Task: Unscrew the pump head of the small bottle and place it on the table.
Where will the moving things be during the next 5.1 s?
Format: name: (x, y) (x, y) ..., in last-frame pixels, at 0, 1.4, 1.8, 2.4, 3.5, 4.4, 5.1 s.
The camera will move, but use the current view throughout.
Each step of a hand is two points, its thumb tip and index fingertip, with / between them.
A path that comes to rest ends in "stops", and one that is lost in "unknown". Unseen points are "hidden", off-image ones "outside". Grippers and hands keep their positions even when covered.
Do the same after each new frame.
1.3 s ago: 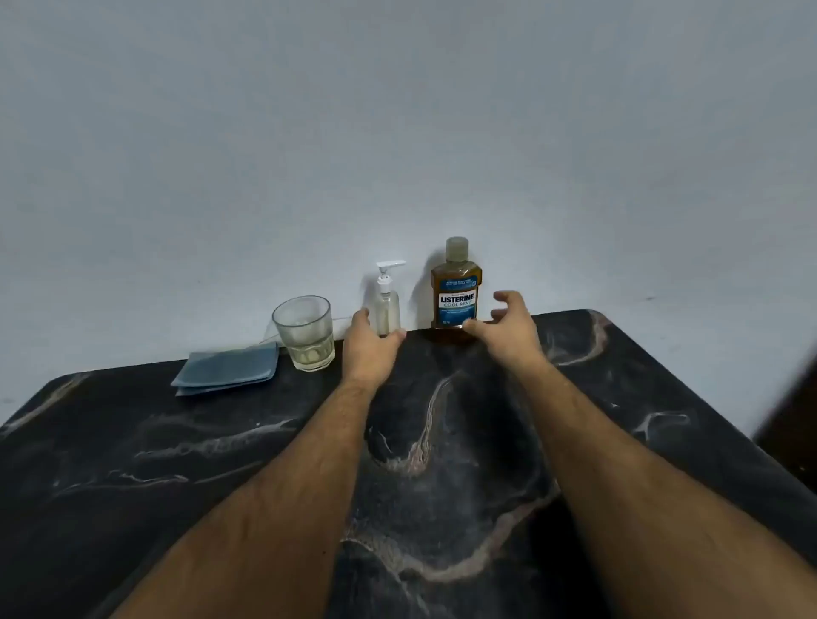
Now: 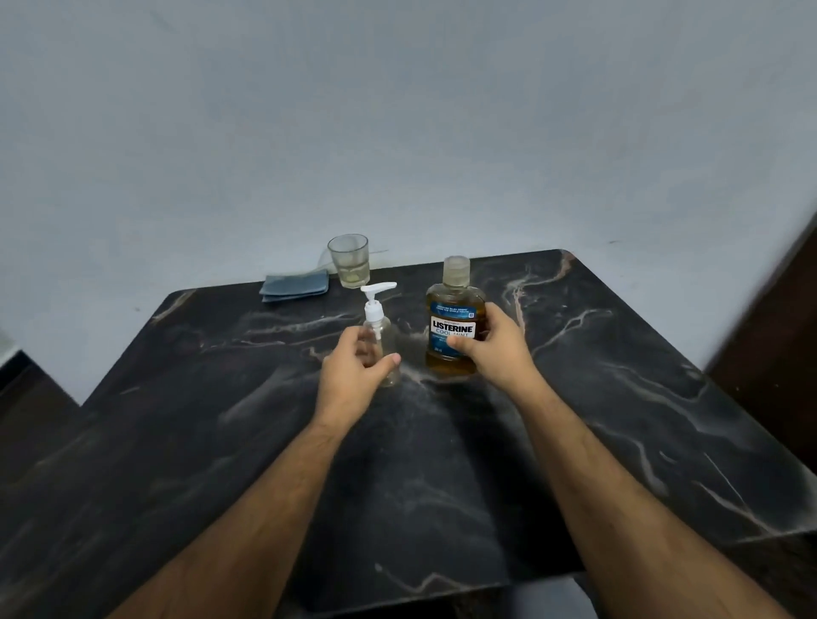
small clear bottle: (380, 352) (375, 415) (363, 419) (361, 424) (356, 431) (349, 436) (342, 438)
white pump head with tube: (373, 308) (374, 362) (365, 365) (364, 363) (366, 361) (265, 300) (288, 383)
large Listerine bottle: (454, 328) (462, 367) stops
translucent bottle cap: (456, 271) (466, 308) stops
left hand: (399, 357)/(375, 333) (373, 367)/(371, 336) (370, 368)/(377, 360) (387, 365)/(383, 344) (376, 378)/(379, 345) (281, 298)/(277, 294) (304, 373)/(288, 394)
right hand: (448, 339)/(461, 314) (366, 413)/(384, 368) (359, 410)/(366, 379) (360, 411)/(371, 372) (358, 412)/(368, 382) (359, 413)/(368, 388) (358, 413)/(368, 390)

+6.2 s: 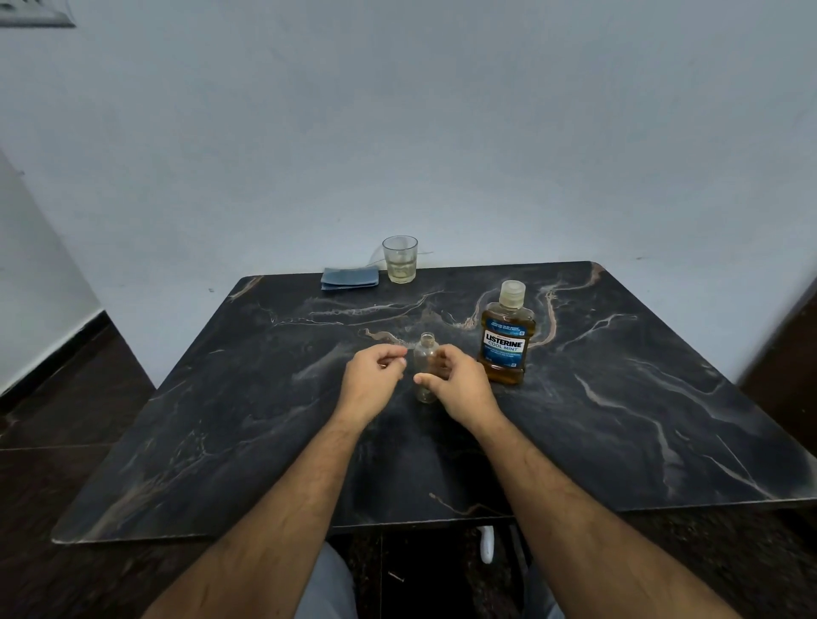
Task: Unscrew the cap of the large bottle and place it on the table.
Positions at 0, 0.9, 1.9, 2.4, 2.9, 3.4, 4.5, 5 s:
large Listerine bottle: (506, 343) (506, 343) (505, 348) (503, 349) (504, 350) (503, 350) (543, 351) (547, 350)
translucent bottle cap: (512, 294) (512, 293) (512, 292) (512, 298) (512, 297) (511, 295) (494, 331) (498, 341)
left hand: (402, 363)/(410, 354) (513, 295)/(494, 266) (536, 294)/(510, 280) (513, 303)/(518, 283) (522, 295)/(509, 274) (513, 305)/(518, 277) (497, 326)/(490, 321) (490, 350)/(495, 332)
right hand: (414, 377)/(426, 356) (498, 351)/(524, 315) (501, 346)/(507, 324) (503, 351)/(506, 328) (500, 348)/(508, 328) (501, 350)/(509, 326) (542, 354)/(550, 330) (546, 353)/(555, 331)

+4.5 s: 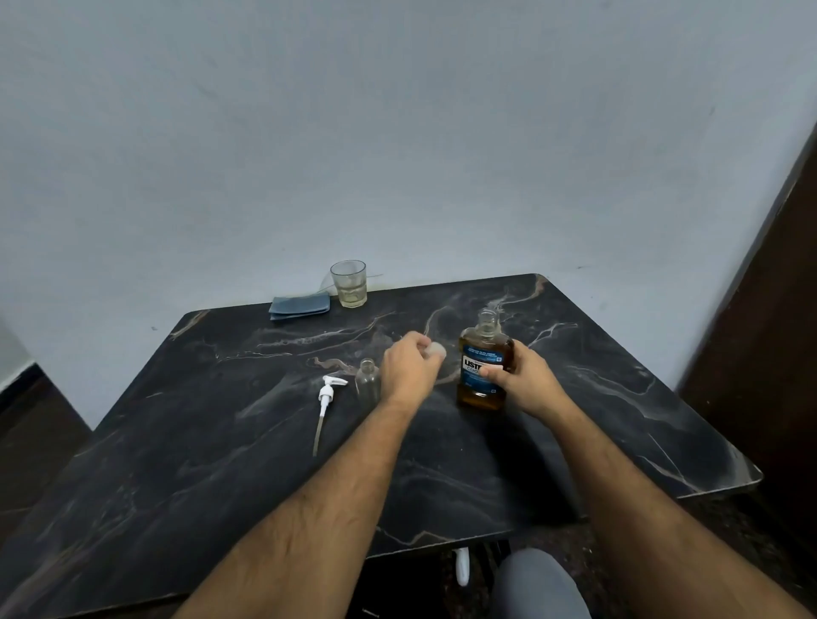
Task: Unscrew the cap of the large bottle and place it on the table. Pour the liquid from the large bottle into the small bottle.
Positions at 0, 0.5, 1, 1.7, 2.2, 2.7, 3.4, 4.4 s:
small clear bottle: (369, 389) (369, 389) (369, 389) (369, 389) (367, 394) (374, 402) (379, 409) (381, 405)
large Listerine bottle: (484, 366) (489, 365) (489, 366) (471, 373) (453, 378) (441, 378) (444, 373) (455, 369)
translucent bottle cap: (435, 351) (442, 360) (448, 368) (441, 373) stops
left hand: (437, 346)/(431, 342) (437, 369)/(441, 351) (450, 366)/(441, 332) (392, 417)/(382, 410) (389, 406)/(359, 375) (388, 415)/(370, 378) (392, 425)/(385, 383) (392, 423)/(387, 378)
right hand: (481, 371)/(489, 346) (485, 369)/(494, 346) (485, 368)/(493, 346) (466, 378)/(475, 356) (438, 385)/(454, 358) (427, 387)/(436, 354) (443, 395)/(442, 364) (457, 386)/(453, 360)

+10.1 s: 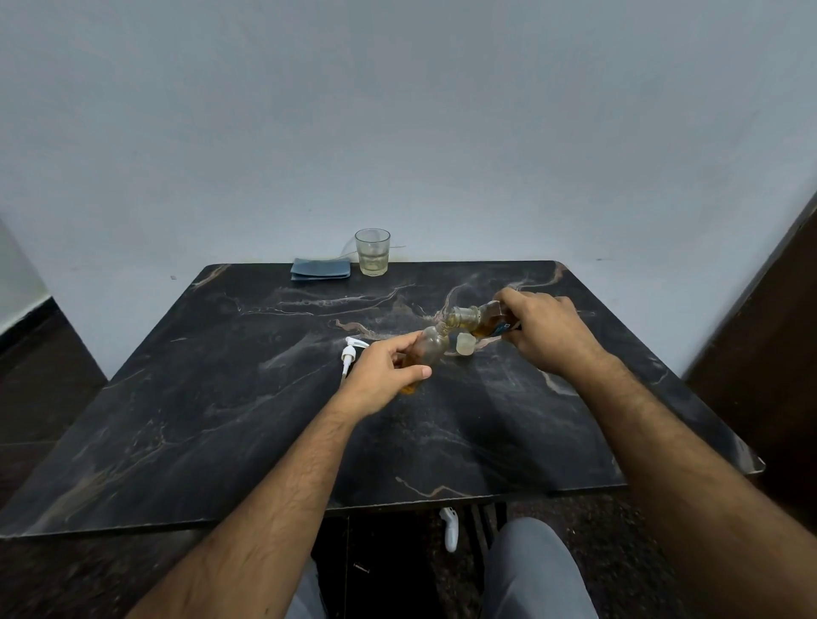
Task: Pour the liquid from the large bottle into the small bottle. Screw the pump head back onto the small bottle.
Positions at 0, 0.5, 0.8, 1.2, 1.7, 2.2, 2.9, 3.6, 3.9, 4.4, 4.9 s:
small clear bottle: (420, 356) (425, 351) (423, 353) (411, 367) (411, 364) (404, 369) stops
white pump head with tube: (349, 354) (349, 354) (349, 354) (349, 354) (349, 354) (349, 354) (351, 350) (348, 291) (357, 237) (399, 287) (403, 332)
large Listerine bottle: (493, 319) (489, 322) (484, 338) (509, 354) (515, 349) stops
left hand: (427, 374)/(428, 331) (430, 366)/(433, 326) (429, 366)/(425, 330) (420, 379)/(412, 349) (418, 377)/(408, 347) (410, 381)/(405, 350) (349, 351)/(352, 342) (356, 291)/(349, 291) (366, 240)/(357, 235) (408, 292)/(400, 279) (408, 338)/(407, 324)
right hand: (504, 331)/(496, 307) (490, 342)/(487, 309) (474, 350)/(479, 320) (494, 346)/(516, 325) (497, 343)/(520, 323) (474, 342)/(493, 344) (389, 378)/(400, 359) (389, 376)/(399, 357) (391, 372)/(403, 350) (390, 373)/(402, 351) (388, 376)/(397, 361)

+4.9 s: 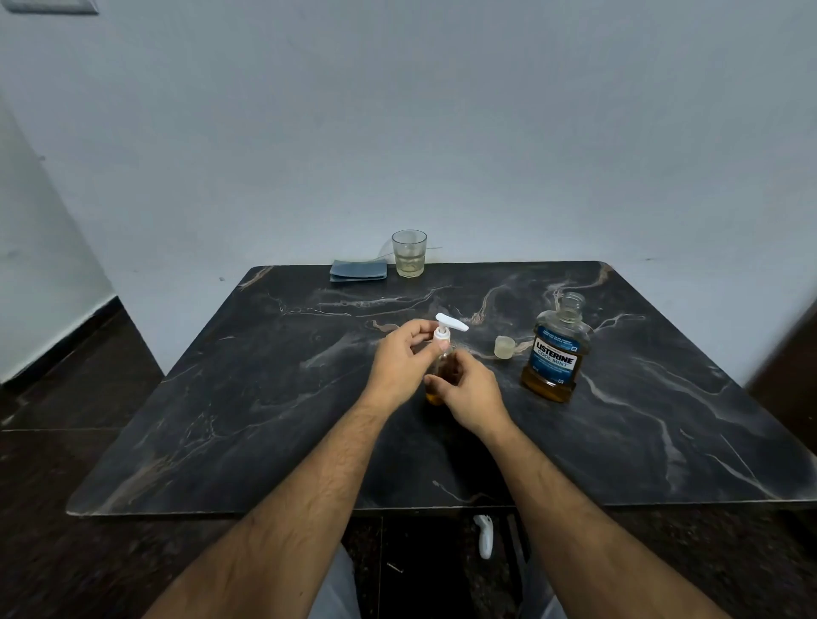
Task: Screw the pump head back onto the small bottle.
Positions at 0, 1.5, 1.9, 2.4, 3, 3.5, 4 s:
small clear bottle: (439, 374) (438, 376) (437, 376) (438, 375) (438, 377) (422, 368) (422, 367)
white pump head with tube: (442, 334) (441, 335) (441, 336) (442, 336) (439, 341) (422, 333) (422, 334)
left hand: (446, 341)/(445, 326) (456, 338)/(437, 332) (450, 342)/(444, 336) (452, 340)/(446, 335) (453, 365)/(444, 336) (438, 355)/(417, 320) (491, 395)/(491, 385)
right hand: (425, 379)/(434, 364) (426, 374)/(433, 350) (424, 374)/(434, 360) (424, 375)/(432, 355) (429, 392)/(436, 362) (526, 390)/(529, 390) (552, 377)/(588, 356)

